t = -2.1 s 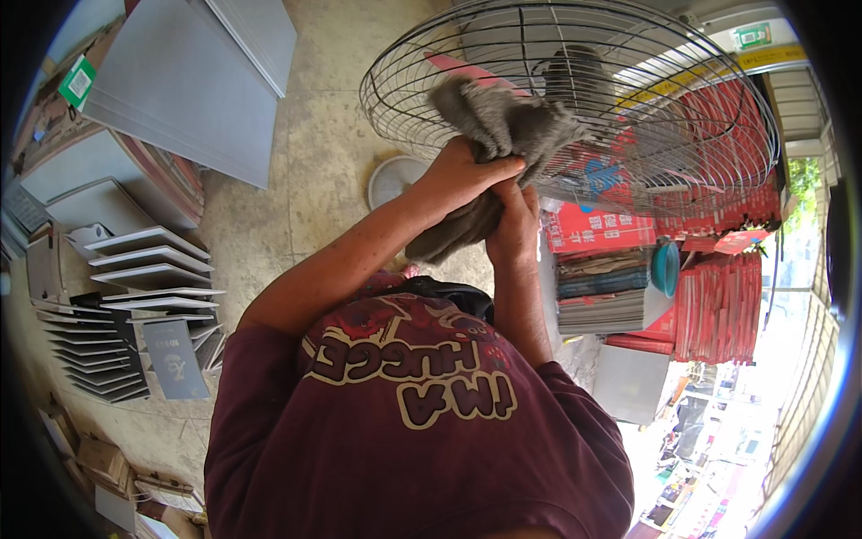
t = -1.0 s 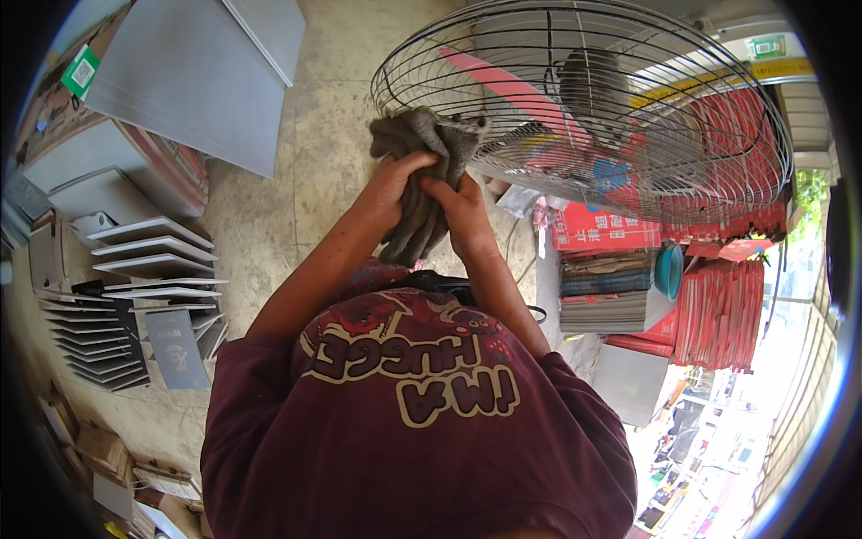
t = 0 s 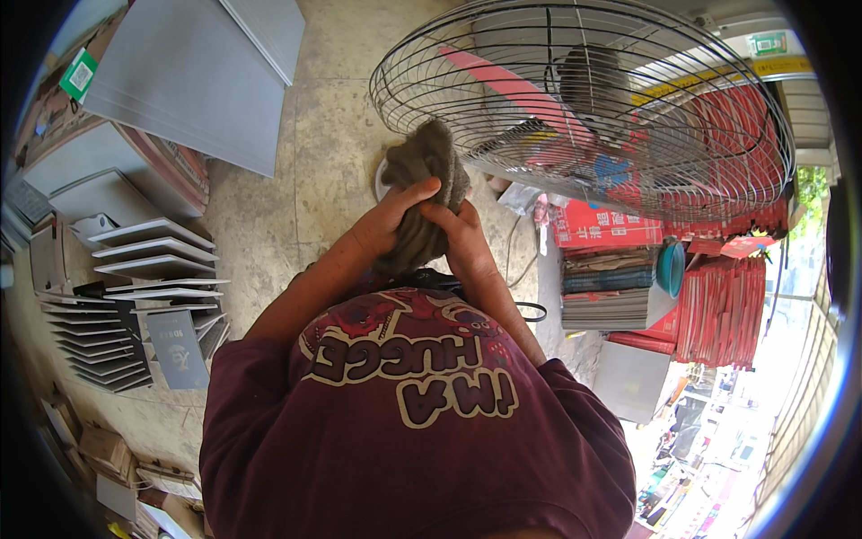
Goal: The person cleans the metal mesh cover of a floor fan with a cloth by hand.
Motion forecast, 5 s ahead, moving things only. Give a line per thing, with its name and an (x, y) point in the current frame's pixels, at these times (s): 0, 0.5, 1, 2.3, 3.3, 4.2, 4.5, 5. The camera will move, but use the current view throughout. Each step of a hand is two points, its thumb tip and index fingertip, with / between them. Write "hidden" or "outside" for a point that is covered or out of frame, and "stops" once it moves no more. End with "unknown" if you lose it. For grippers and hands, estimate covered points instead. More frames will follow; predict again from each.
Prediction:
gray-brown cloth: (424, 189) (455, 191) (552, 188) (486, 182) (446, 198) (438, 214) (515, 183) (487, 218)
left hand: (433, 182)/(453, 181) (468, 250)/(469, 231) (519, 274)/(527, 225) (468, 269)/(466, 249) (437, 192)/(449, 185) (433, 205)/(462, 188) (453, 234)/(485, 207) (451, 216)/(461, 201)
right hand: (429, 205)/(421, 193) (467, 203)/(462, 180) (558, 228)/(569, 185) (499, 181)/(482, 170) (443, 200)/(438, 170) (465, 221)/(443, 212) (549, 201)/(531, 173) (532, 194)/(516, 186)

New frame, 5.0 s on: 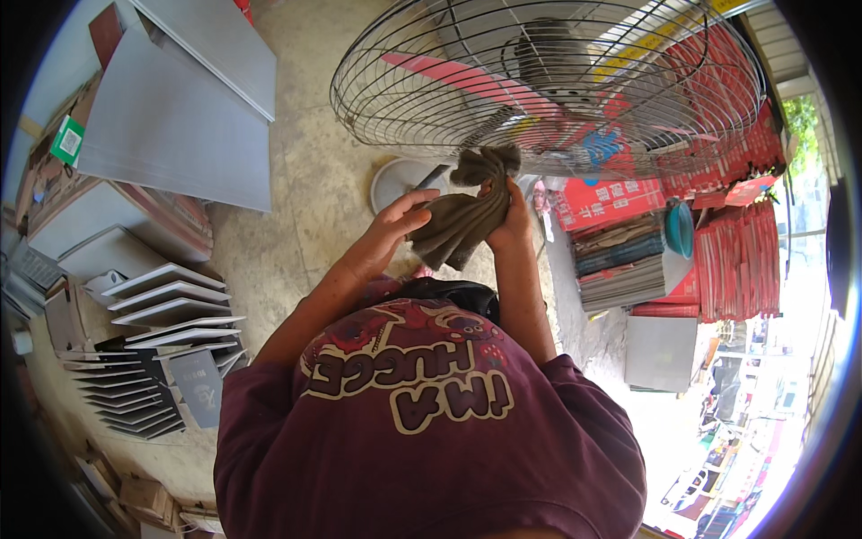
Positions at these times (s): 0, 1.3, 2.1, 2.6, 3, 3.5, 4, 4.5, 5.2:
gray-brown cloth: (471, 209) (407, 222) (388, 214) (390, 213) (389, 211) (393, 215) (413, 219) (444, 217) (470, 217)
left hand: (426, 210)/(438, 195) (412, 215)/(429, 204) (394, 204)/(409, 198) (395, 203)/(409, 198) (392, 200)/(407, 199) (394, 203)/(408, 203) (415, 206)/(427, 209) (450, 209)/(457, 207) (469, 202)/(478, 200)
right hand: (511, 176)/(494, 172) (428, 221)/(407, 218) (407, 221)/(390, 213) (408, 221)/(392, 213) (405, 219)/(392, 211) (406, 223)/(397, 213) (426, 225)/(410, 218) (458, 223)/(439, 216) (485, 219)/(462, 213)

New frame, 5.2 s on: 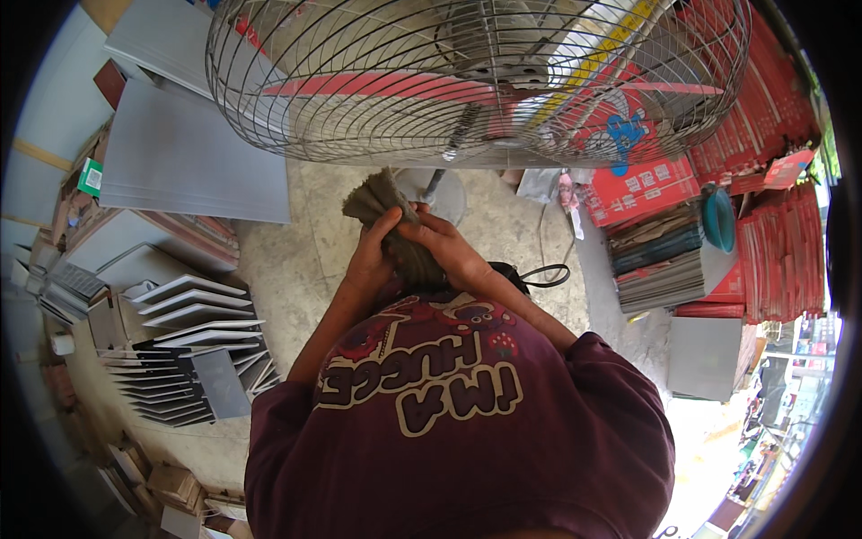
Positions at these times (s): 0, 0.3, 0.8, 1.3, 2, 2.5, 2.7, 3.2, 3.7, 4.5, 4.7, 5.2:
gray-brown cloth: (397, 225) (413, 221) (446, 224) (464, 215) (481, 204) (494, 148) (507, 157) (523, 179) (472, 165) (525, 200) (535, 202) (452, 169)
left hand: (391, 210)/(409, 205) (409, 207)/(427, 203) (443, 211)/(459, 207) (467, 224)/(476, 213) (490, 229)/(486, 207) (511, 206)/(494, 160) (519, 184)/(506, 154) (528, 200)/(521, 184) (473, 201)/(466, 180) (509, 212)/(513, 209) (519, 217)/(521, 212) (473, 231)/(472, 218)
right hand: (407, 226)/(395, 220) (426, 222)/(411, 217) (460, 224)/(443, 220) (481, 215)/(463, 211) (497, 209)/(480, 203) (511, 183)/(501, 161) (525, 162)/(510, 150) (538, 181)/(524, 177) (476, 178)/(467, 166) (543, 180)/(532, 175) (554, 181)/(545, 176) (456, 186)/(455, 170)

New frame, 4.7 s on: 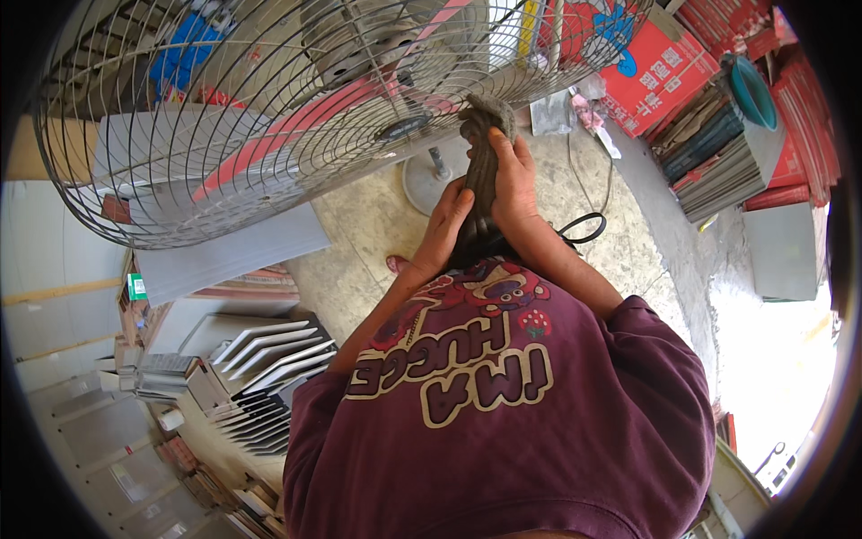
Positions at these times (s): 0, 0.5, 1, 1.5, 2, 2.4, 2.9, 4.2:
gray-brown cloth: (483, 162) (381, 167) (423, 178) (466, 155) (361, 189) (418, 179) (462, 160) (372, 176)
left hand: (465, 189)/(478, 178) (431, 218)/(435, 202) (444, 212)/(452, 204) (469, 215)/(468, 194) (445, 231)/(441, 210) (458, 231)/(461, 216) (471, 229)/(470, 205) (466, 234)/(463, 214)
right hand: (493, 130)/(486, 127) (382, 187)/(383, 168) (421, 156)/(413, 160) (475, 132)/(472, 121) (380, 203)/(361, 177) (409, 161)/(408, 152) (467, 136)/(469, 123) (404, 178)/(388, 154)

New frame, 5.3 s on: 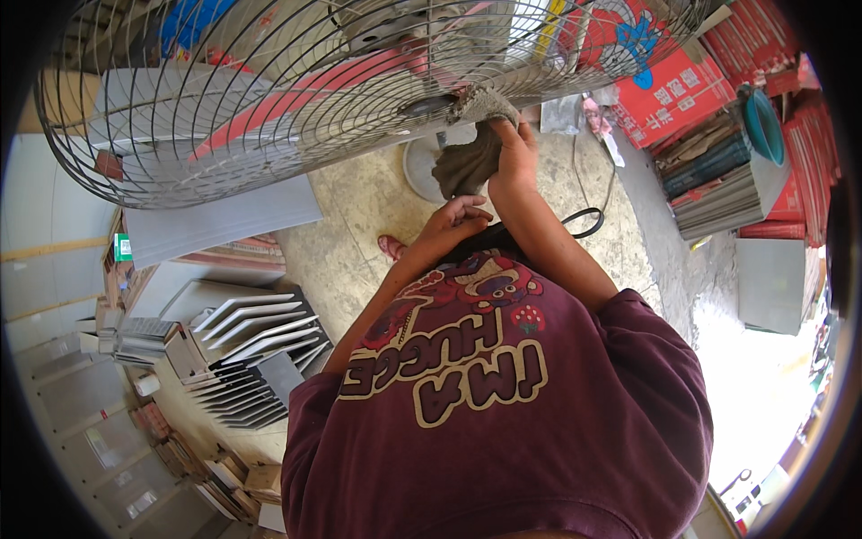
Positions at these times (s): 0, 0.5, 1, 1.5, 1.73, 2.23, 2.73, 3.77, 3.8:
gray-brown cloth: (475, 141) (430, 134) (376, 169) (467, 149) (479, 132) (413, 183) (409, 175) (415, 175) (420, 172)
left hand: (482, 222)/(485, 202) (472, 224)/(474, 204) (462, 224)/(461, 213) (478, 225)/(482, 208) (471, 213)/(476, 202) (382, 187)/(405, 165) (389, 183)/(389, 174) (324, 171)/(365, 153) (328, 174)/(373, 155)
right hand: (494, 115)/(500, 103) (446, 138)/(459, 103) (392, 169)/(383, 146) (481, 124)/(483, 117) (496, 112)/(503, 97) (419, 175)/(409, 153) (423, 170)/(412, 176) (423, 177)/(417, 166) (426, 172)/(419, 162)

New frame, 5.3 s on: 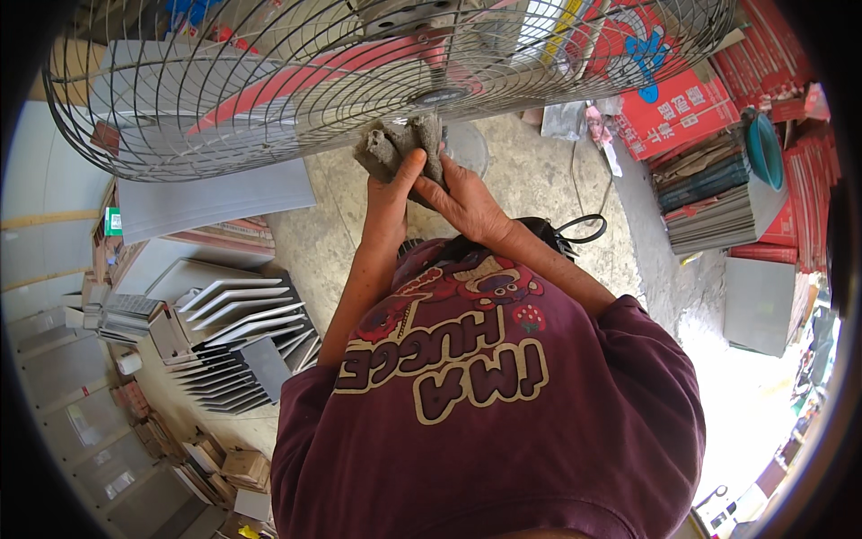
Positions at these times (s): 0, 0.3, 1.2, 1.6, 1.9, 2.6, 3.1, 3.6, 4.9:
gray-brown cloth: (401, 151) (398, 157) (471, 134) (498, 151) (494, 141) (369, 147) (443, 151) (490, 154) (454, 156)
left hand: (422, 155)/(421, 139) (420, 156)/(425, 144) (459, 177)/(472, 156) (487, 203)/(490, 190) (480, 203)/(484, 180) (436, 203)/(445, 194) (469, 210)/(480, 201) (482, 214)/(492, 193) (469, 211)/(478, 199)
right hand: (416, 188)/(435, 146) (417, 191)/(426, 154) (475, 124)/(469, 112) (510, 122)/(497, 128) (504, 111)/(502, 106) (379, 162)/(384, 138) (438, 132)/(437, 130) (503, 117)/(501, 113) (457, 126)/(455, 122)

